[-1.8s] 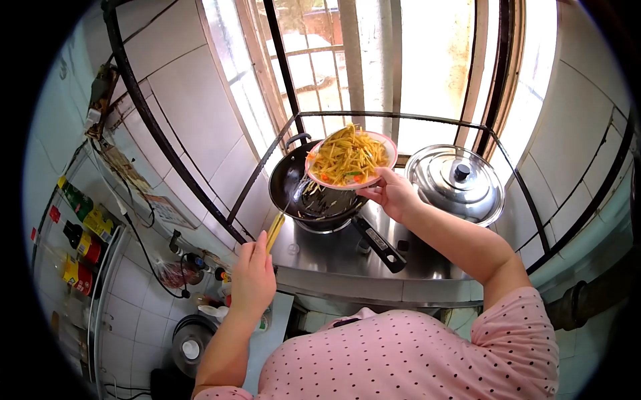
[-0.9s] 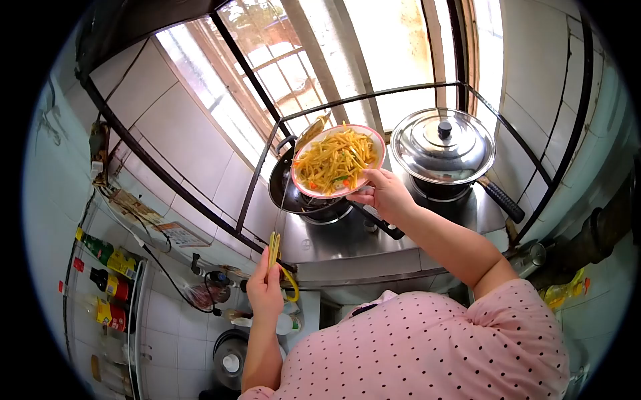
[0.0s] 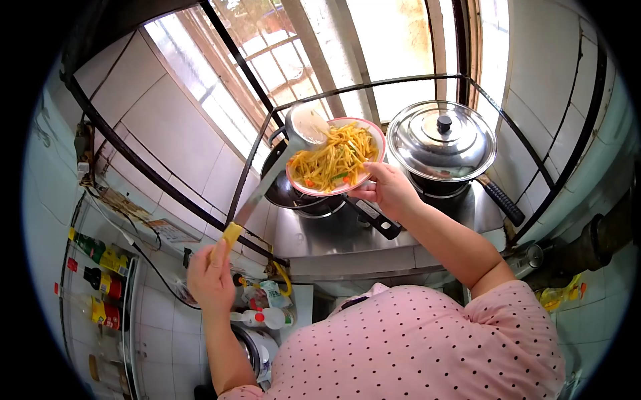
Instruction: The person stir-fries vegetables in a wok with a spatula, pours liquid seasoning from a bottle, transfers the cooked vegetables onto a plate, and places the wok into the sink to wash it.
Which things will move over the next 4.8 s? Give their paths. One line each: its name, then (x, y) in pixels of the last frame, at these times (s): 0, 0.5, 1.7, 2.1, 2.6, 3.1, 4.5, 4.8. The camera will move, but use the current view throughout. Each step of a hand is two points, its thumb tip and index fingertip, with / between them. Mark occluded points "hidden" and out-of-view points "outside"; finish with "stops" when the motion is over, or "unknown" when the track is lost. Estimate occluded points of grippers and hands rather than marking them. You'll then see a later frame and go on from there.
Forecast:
pink-rimmed white plate: (337, 158) (339, 155) (382, 129) (379, 129) (382, 127) (383, 126) (379, 125) (377, 127)
metal spatula with yellow handle: (264, 184) (253, 174) (294, 161) (309, 150) (291, 145) (260, 171) (262, 188) (306, 185)
stir-fried shredded vegetables: (334, 158) (336, 154) (379, 128) (377, 129) (380, 127) (379, 125) (375, 125) (374, 127)
left hand: (225, 259)/(223, 240) (200, 247)/(204, 228) (272, 181)/(272, 175) (288, 162)/(287, 164) (271, 135)/(267, 133) (236, 147)/(223, 154) (226, 183)/(226, 180) (276, 213)/(276, 202)
right hand: (366, 163)/(356, 166) (369, 162)/(358, 163) (414, 138)/(402, 137) stops

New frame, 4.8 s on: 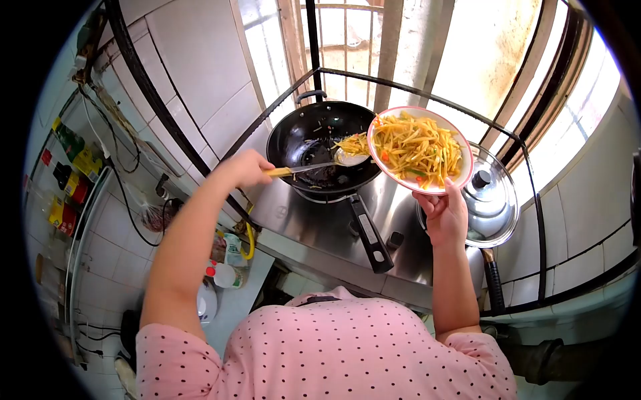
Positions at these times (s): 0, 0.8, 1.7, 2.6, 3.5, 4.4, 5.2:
pink-rimmed white plate: (420, 150) (411, 157) (384, 152) (404, 165) (422, 152) (424, 153) (405, 192)
metal spatula with yellow handle: (312, 167) (306, 155) (299, 154) (281, 146) (261, 144) (296, 111) (292, 119)
stir-fried shredded vegetables: (417, 149) (407, 156) (381, 146) (401, 162) (418, 149) (420, 150) (400, 188)
left hand: (269, 183)/(273, 170) (287, 179)/(283, 168) (250, 222)/(245, 196) (229, 218)/(221, 191) (235, 130)/(235, 131) (275, 100)/(273, 97) (250, 113)/(252, 113)
right hand: (448, 181)/(437, 170) (441, 183)/(430, 176) (412, 176)/(402, 169) (431, 191)/(419, 183) (453, 183)/(440, 173) (456, 187)/(443, 175) (445, 231)/(427, 218)

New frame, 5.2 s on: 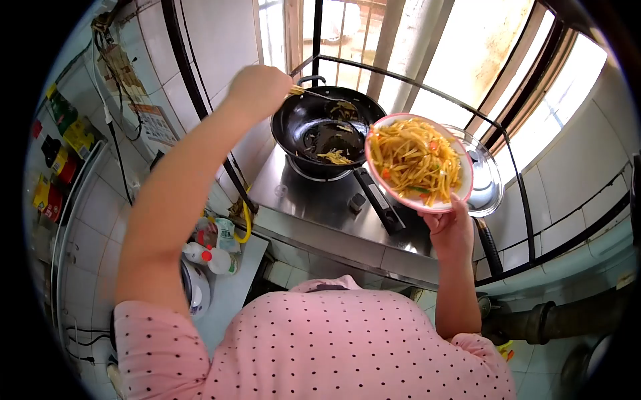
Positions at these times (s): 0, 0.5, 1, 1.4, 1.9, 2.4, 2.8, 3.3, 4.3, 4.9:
pink-rimmed white plate: (419, 163) (344, 227) (330, 228) (333, 217) (331, 207) (329, 206) (330, 206) (333, 207) stops
metal spatula with yellow handle: (317, 96) (330, 120) (323, 112) (328, 114) (331, 84) (326, 87) (341, 110) (330, 76) (329, 99) (270, 157)
stir-fried shredded vegetables: (415, 160) (339, 224) (326, 225) (329, 214) (328, 205) (327, 204) (327, 203) (330, 205) stops
left hand: (276, 87)/(276, 88) (293, 116)/(295, 113) (282, 94)/(285, 96) (287, 74)/(303, 78) (286, 29)/(306, 30) (293, 51)/(302, 48) (307, 74)/(319, 75) (290, 13)/(308, 15) (283, 50)/(300, 51) (180, 192)/(193, 159)
right hand: (454, 194)/(437, 185) (382, 255)/(370, 245) (353, 251)/(346, 244) (354, 237)/(348, 231) (352, 226)/(347, 222) (351, 224)/(346, 220) (353, 226)/(348, 219) (355, 226)/(353, 224) (355, 226)/(348, 221) (353, 229)/(347, 224)

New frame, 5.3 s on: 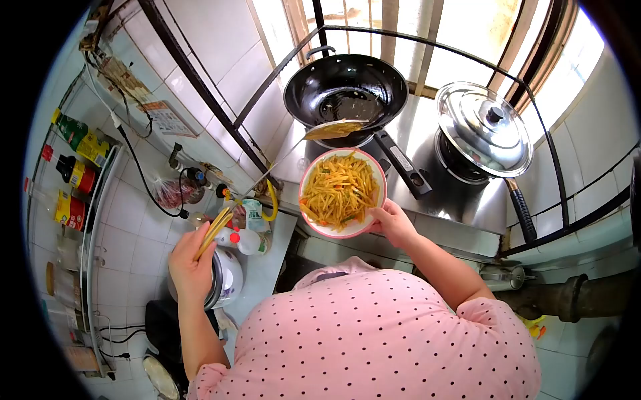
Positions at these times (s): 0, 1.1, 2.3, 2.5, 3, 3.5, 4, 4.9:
pink-rimmed white plate: (343, 193) (337, 171) (371, 106) (372, 107) (363, 120) (365, 130) (373, 125) (371, 115)
metal spatula with yellow handle: (265, 174) (258, 182) (291, 107) (288, 115) (278, 124) (274, 122) (260, 115) (255, 112)
stir-fried shredded vegetables: (340, 190) (331, 169) (365, 105) (364, 105) (356, 118) (360, 128) (370, 124) (369, 115)
left hand: (212, 246)/(205, 224) (226, 242)/(224, 223) (253, 176)/(265, 186) (253, 174)/(261, 164) (250, 179)/(256, 163) (239, 173)/(243, 158) (229, 172)/(228, 153) (217, 172)/(220, 157)
right hand: (370, 208)/(364, 203) (389, 197)/(374, 188) (422, 130)/(406, 124) (423, 126)/(408, 123) (420, 127)/(402, 130) (425, 135)/(402, 135) (432, 134)/(410, 131) (427, 124)/(413, 122)

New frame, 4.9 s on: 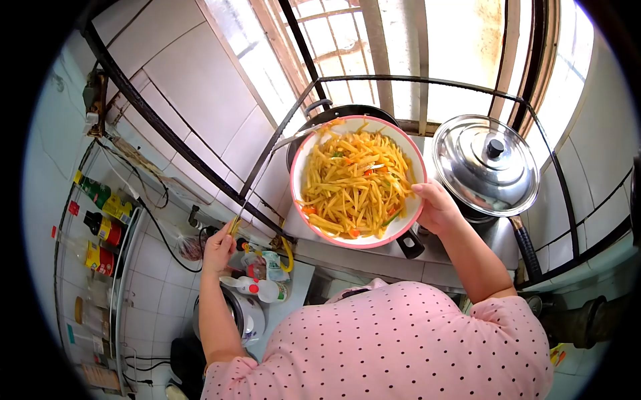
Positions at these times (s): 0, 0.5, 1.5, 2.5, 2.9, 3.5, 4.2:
pink-rimmed white plate: (358, 182) (363, 178) (369, 183) (369, 152) (364, 148) (360, 159) (382, 121)
metal spatula with yellow handle: (259, 178) (267, 181) (271, 177) (289, 169) (288, 173) (291, 161) (282, 175)
stir-fried shredded vegetables: (356, 182) (361, 179) (366, 184) (366, 154) (361, 149) (357, 161) (380, 123)
left hand: (230, 235)/(233, 219) (241, 234)/(253, 227) (245, 234)/(254, 225) (263, 228)/(267, 210) (259, 223)/(264, 207) (257, 205)/(269, 201) (253, 227)/(255, 214)
right hand: (414, 184)/(400, 182) (416, 184)/(401, 182) (420, 191)/(407, 185) (407, 163)/(394, 162) (399, 156)/(388, 158) (397, 160)/(386, 163) (414, 134)/(405, 134)

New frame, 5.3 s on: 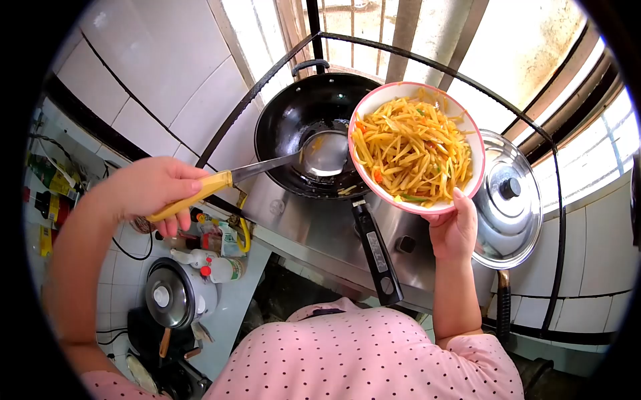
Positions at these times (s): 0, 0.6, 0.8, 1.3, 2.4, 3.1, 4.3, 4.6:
pink-rimmed white plate: (417, 148) (413, 140) (418, 138) (408, 140) (416, 237) outside outside outside
metal spatula with yellow handle: (255, 169) (255, 180) (255, 189) (210, 138) (274, 176) (258, 339) hidden hidden
stir-fried shredded vegetables: (412, 150) (408, 142) (413, 141) (403, 142) (409, 238) outside outside outside
left hand: (197, 184)/(208, 184) (210, 191)/(224, 203) (216, 200)/(231, 213) (172, 216)/(190, 192) (255, 203)/(260, 174) (342, 394)/(357, 390) outside outside
right hand: (458, 190)/(445, 174) (453, 181)/(441, 164) (455, 180)/(445, 164) (446, 180)/(435, 165) (450, 295)/(435, 266) outside outside outside

